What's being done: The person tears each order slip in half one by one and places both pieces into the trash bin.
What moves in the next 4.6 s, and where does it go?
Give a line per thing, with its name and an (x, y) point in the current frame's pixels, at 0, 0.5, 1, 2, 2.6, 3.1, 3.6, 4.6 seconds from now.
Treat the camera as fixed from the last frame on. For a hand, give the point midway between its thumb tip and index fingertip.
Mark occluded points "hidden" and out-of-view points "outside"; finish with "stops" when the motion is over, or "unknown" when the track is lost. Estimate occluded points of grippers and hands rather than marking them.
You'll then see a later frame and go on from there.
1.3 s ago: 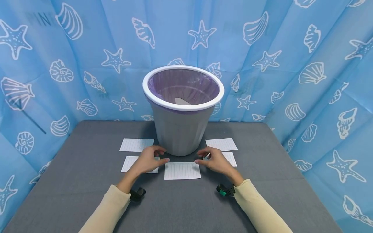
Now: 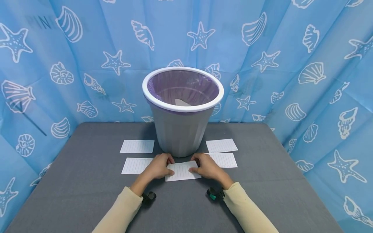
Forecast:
white lined order slip: (182, 171) (184, 167) (185, 155) (185, 148) (185, 148) (184, 148) (183, 146) (179, 146)
left hand: (177, 169) (177, 163) (179, 151) (187, 140) (187, 138) (187, 137) (186, 135) (182, 133)
right hand: (194, 167) (196, 162) (198, 152) (192, 140) (190, 139) (189, 138) unknown

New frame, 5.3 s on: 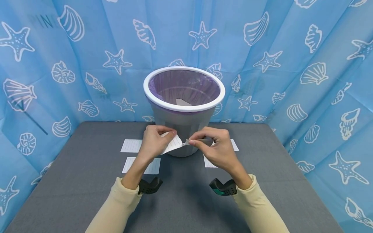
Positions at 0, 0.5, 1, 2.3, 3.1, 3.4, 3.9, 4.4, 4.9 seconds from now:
white lined order slip: (175, 143) (175, 146) (175, 140) (178, 71) (176, 67) (177, 74) hidden hidden hidden
left hand: (180, 132) (181, 131) (184, 124) (187, 54) (187, 54) (186, 59) (186, 62) (177, 71) (173, 86)
right hand: (194, 142) (200, 141) (205, 129) (199, 54) (197, 57) (198, 61) (199, 65) (204, 72) (207, 87)

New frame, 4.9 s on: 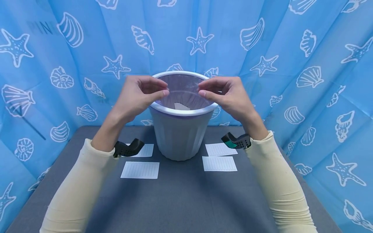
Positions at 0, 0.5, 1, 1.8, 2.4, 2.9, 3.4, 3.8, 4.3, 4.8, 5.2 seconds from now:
left hand: (171, 90) (172, 109) (174, 125) (160, 143) (139, 150) (138, 159) (139, 163) (140, 165) (143, 168) (145, 172) (146, 171)
right hand: (204, 91) (206, 111) (203, 128) (191, 144) (176, 152) (163, 159) (155, 163) (155, 166) (154, 169) (154, 171) (153, 173)

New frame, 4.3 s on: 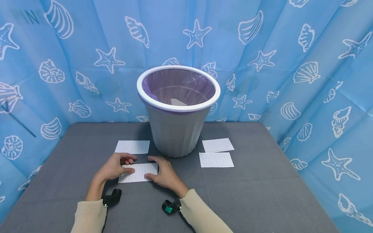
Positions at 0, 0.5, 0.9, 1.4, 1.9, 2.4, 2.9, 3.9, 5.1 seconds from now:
white lined order slip: (139, 173) (139, 173) (141, 174) (145, 167) (156, 157) (165, 148) (179, 138) (181, 130) (180, 133)
left hand: (139, 166) (141, 169) (142, 169) (146, 161) (156, 150) (165, 142) (179, 130) (184, 120) (183, 119)
right hand: (150, 166) (150, 169) (150, 170) (154, 162) (165, 149) (175, 142) (188, 130) (189, 121) (188, 121)

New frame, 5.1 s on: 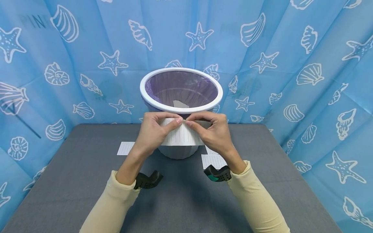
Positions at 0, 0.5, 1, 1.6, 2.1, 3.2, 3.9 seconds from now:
white lined order slip: (183, 133) (182, 133) (181, 128) (171, 129) (168, 107) (172, 65) hidden
left hand: (186, 120) (184, 117) (182, 116) (180, 114) (178, 90) (183, 50) (183, 59)
right hand: (191, 122) (195, 121) (200, 119) (207, 118) (213, 93) (192, 54) (193, 61)

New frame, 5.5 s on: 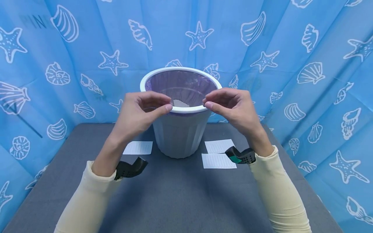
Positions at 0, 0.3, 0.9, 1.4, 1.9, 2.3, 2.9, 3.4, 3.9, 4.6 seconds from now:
white lined order slip: (219, 161) (219, 161) (219, 161) (219, 161) (219, 161) (220, 160) (222, 161) (222, 161) (216, 157) (190, 145)
left hand: (175, 105) (171, 116) (173, 135) (178, 142) (196, 154) (213, 158) (217, 159) (218, 160) (211, 150) (188, 140)
right hand: (211, 103) (212, 113) (213, 134) (219, 138) (226, 147) (228, 154) (228, 159) (227, 157) (221, 151) (199, 140)

